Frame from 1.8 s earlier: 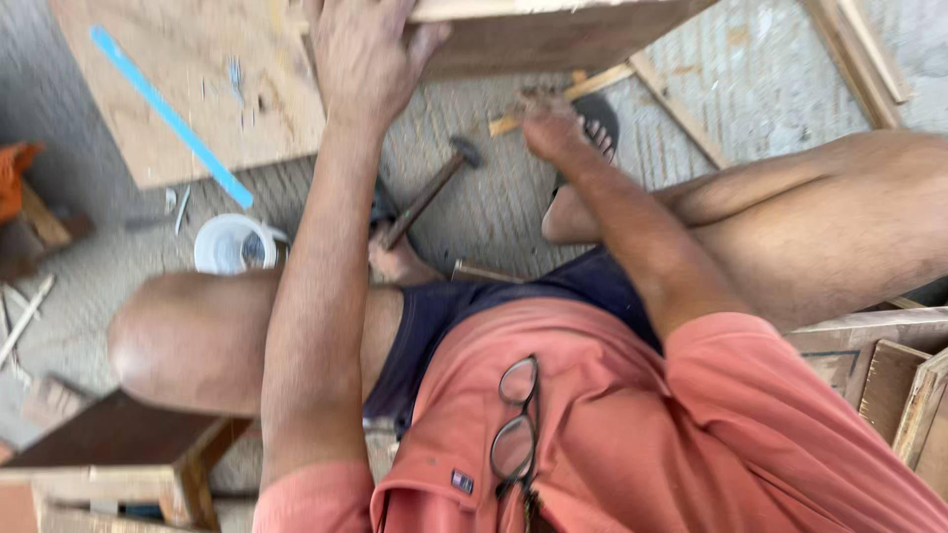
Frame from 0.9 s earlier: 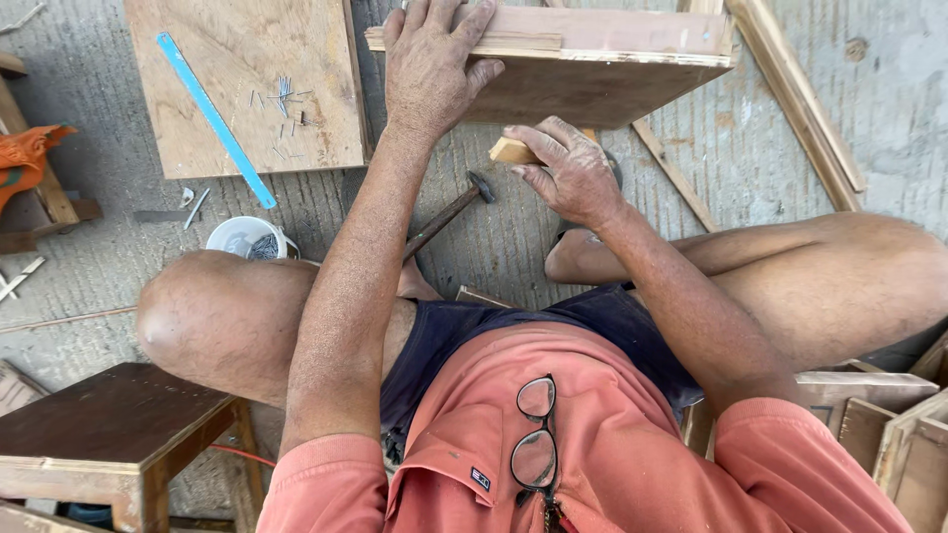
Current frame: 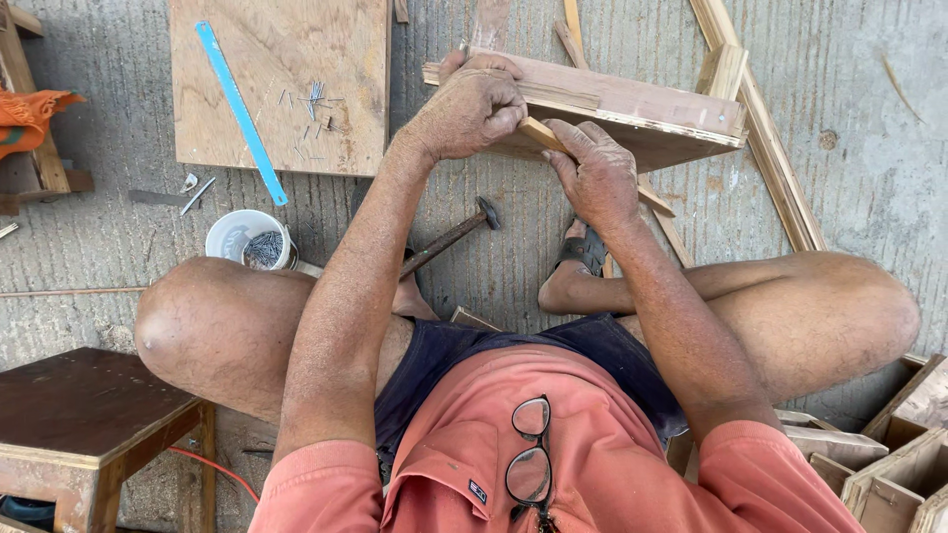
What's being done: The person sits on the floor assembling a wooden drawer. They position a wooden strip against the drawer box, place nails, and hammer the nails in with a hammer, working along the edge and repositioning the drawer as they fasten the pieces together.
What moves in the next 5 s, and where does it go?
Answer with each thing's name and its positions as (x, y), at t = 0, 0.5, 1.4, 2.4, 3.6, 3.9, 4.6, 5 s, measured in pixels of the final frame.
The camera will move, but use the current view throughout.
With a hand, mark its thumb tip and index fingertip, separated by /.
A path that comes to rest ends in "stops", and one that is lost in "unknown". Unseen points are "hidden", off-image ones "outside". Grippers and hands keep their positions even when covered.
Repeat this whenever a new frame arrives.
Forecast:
wooden drawer box: (590, 113) (566, 117) (567, 117) (584, 119) stops
light wooden strip: (595, 166) (685, 157) (699, 139) (708, 138) (677, 126) (675, 129) (683, 129) (698, 131)
left hand: (516, 116)/(515, 122) (507, 109)/(504, 117) (512, 116)/(507, 116) (581, 129)/(591, 93) (570, 124)/(584, 92) stops
right hand: (545, 156)/(549, 122) (600, 147)/(630, 92) (607, 136)/(614, 108) (607, 135)/(613, 107) (587, 128)/(593, 97) (584, 127)/(593, 98) (588, 128)/(594, 96) (596, 127)/(604, 104)

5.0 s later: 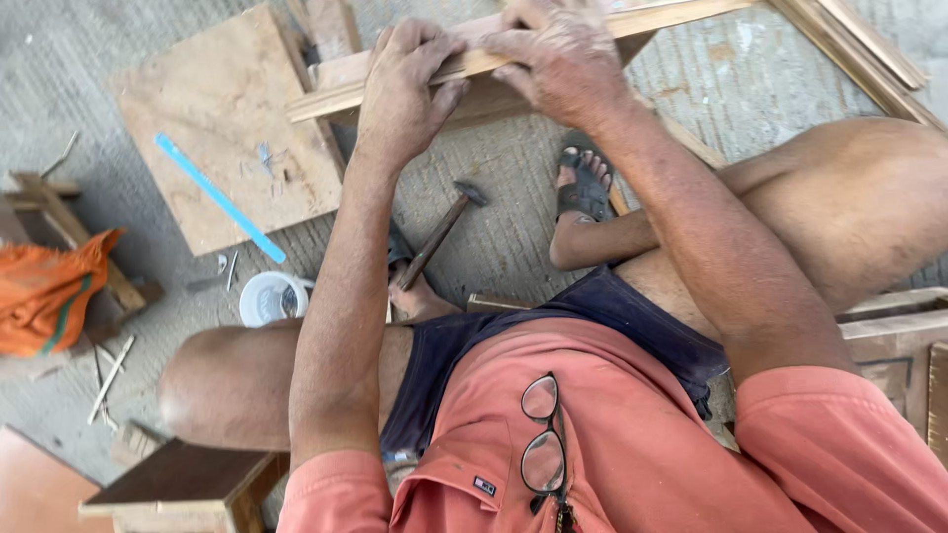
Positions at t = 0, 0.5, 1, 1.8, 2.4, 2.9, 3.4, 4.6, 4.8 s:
wooden drawer box: (477, 78) (473, 75) (488, 54) (478, 50) (467, 65) (466, 63) (464, 68) (488, 66) (490, 65)
light wooden strip: (610, 27) (618, 21) (615, 3) (614, 7) (605, 18) (605, 16) (617, 24) (623, 16) (625, 14)
small metal nail: hidden hidden hidden hidden hidden (219, 157) (393, 55) (496, 36) (498, 34)
right hand: (496, 76)/(491, 48) (505, 75)/(498, 41) (556, 49)/(544, 28) (530, 28)/(523, 25) (505, 45)/(503, 37) (505, 46)/(505, 37) (500, 54)/(501, 43) (509, 51)/(510, 34) (508, 51)/(510, 34)

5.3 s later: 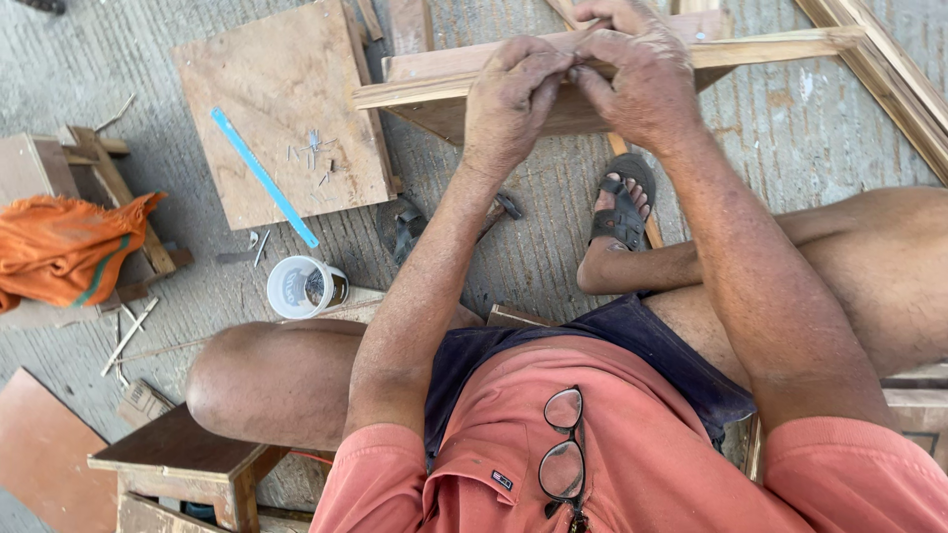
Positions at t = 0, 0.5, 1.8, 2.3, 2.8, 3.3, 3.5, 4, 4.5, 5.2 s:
wooden drawer box: (563, 86) (546, 81) (529, 87) (540, 90) (531, 95) (543, 103) (559, 88) (554, 72) (544, 73) (530, 82)
light wooden strip: (711, 53) (706, 52) (710, 59) (703, 59) (694, 62) (721, 58) (683, 50) (689, 41) (687, 46) (686, 54)
wooden-handled hammer: (489, 219) (489, 219) (530, 152) (500, 146) (484, 154) (430, 158) (354, 155) (398, 145) (430, 172) (430, 172)
left hand: (562, 73)/(567, 61) (545, 120)/(545, 100) (522, 228)/(520, 198) (503, 221)/(501, 193) (486, 220)/(480, 195) (440, 206)/(436, 178) (380, 163)/(333, 153) (370, 160)/(355, 164) (309, 128)/(304, 132) (323, 132)/(322, 143)
right hand: (575, 79)/(576, 65) (589, 72)/(590, 70) (574, 81)/(578, 70) (574, 81)/(583, 76) (577, 95)/(583, 68) (611, 95)/(634, 65) (630, 84)/(631, 57) (629, 76)/(631, 54) (605, 81)/(606, 63) (584, 89)/(585, 61)

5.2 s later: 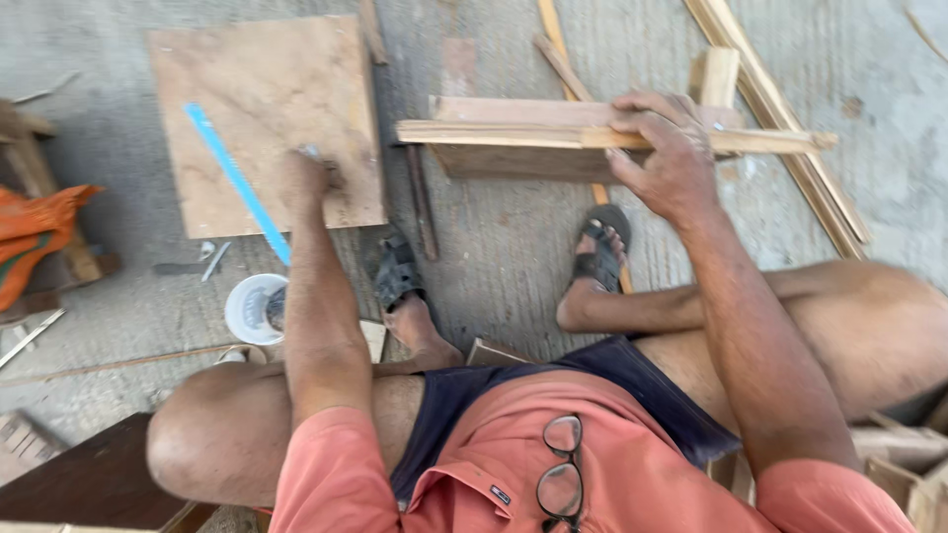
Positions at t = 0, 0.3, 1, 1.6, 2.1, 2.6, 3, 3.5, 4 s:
wooden drawer box: (566, 141) (571, 137) (564, 149) (585, 153) (583, 151) (585, 147) (577, 149) (558, 163) hidden
small metal nail: hidden hidden (384, 96) (595, 129) (596, 139) (601, 136) (598, 119) hidden hidden
left hand: (316, 151)/(311, 162) (323, 154)/(305, 157) (378, 95)/(365, 66) (594, 142)/(598, 119) (588, 142)/(590, 138) (594, 133)/(604, 127) (595, 116)/(604, 104) (562, 128)/(565, 127) (585, 118)/(568, 122)
right hand: (615, 154)/(620, 131) (617, 154)/(621, 130) (606, 156)/(613, 135) (602, 158)/(611, 135) (595, 155)/(606, 131) (591, 154)/(600, 127) (594, 152)/(606, 124) (586, 140)/(603, 127) unknown

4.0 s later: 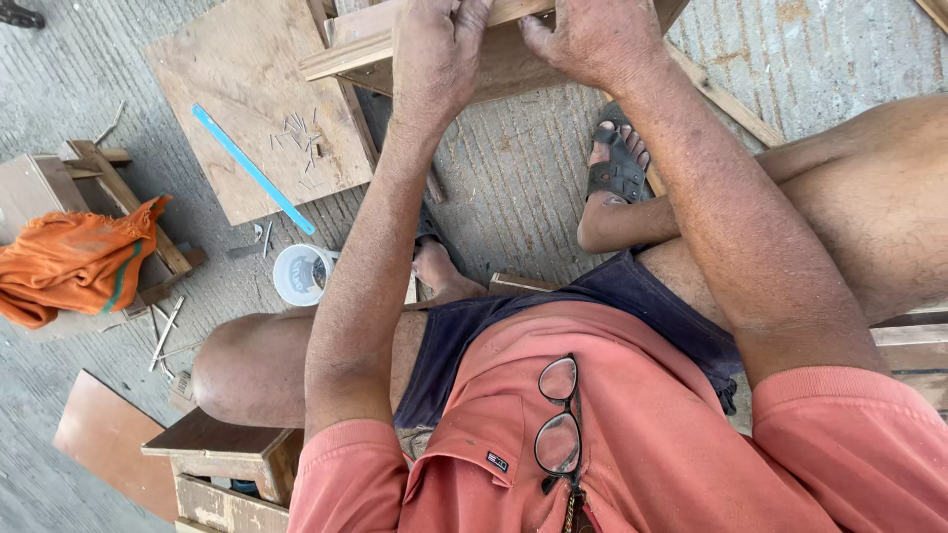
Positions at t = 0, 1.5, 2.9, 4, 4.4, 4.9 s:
wooden drawer box: hidden (549, 30) (497, 31) (492, 28) (494, 34) (468, 33)
wooden-handled hammer: (434, 184) (434, 184) (347, 149) (439, 97) (433, 95) (474, 101)

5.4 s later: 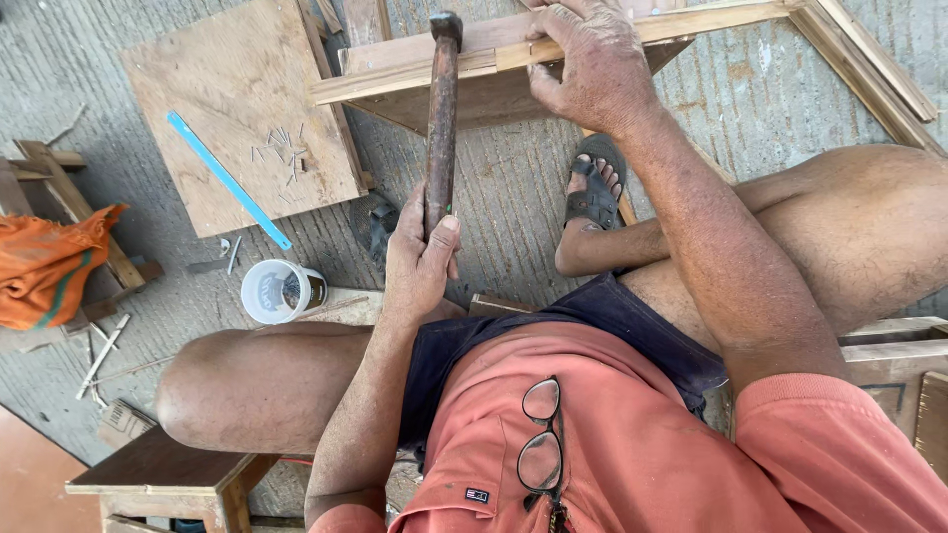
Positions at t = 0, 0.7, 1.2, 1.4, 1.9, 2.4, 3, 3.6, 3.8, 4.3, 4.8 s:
light wooden strip: (652, 30) (649, 27) (652, 25) (654, 28) (655, 29) (652, 28) (657, 25) (653, 23) (662, 20) (659, 21) (677, 11)
wooden-handled hammer: (441, 133) (442, 133) (440, 131) (453, 128) (454, 111) (373, 100) (489, 122) (401, 92) (488, 129) (445, 117) (482, 201)
left hand: (453, 219)/(431, 174) (456, 214)/(435, 175) (448, 210)/(441, 187) (452, 221)/(443, 189) (447, 246)/(442, 190) (428, 245)/(437, 211) (453, 201)/(450, 185) (420, 232)/(424, 191) (451, 211)/(436, 173) (431, 225)/(420, 192) (469, 221)/(464, 212)
right hand: (541, 69)/(541, 41) (544, 69)/(542, 39) (542, 70)/(543, 37) (541, 72)/(544, 21) (537, 69)/(558, 35) (537, 70)/(558, 34) (535, 69)/(557, 21) (537, 68)/(555, 2) (537, 66)/outside (539, 68)/outside (575, 67)/(572, 24)

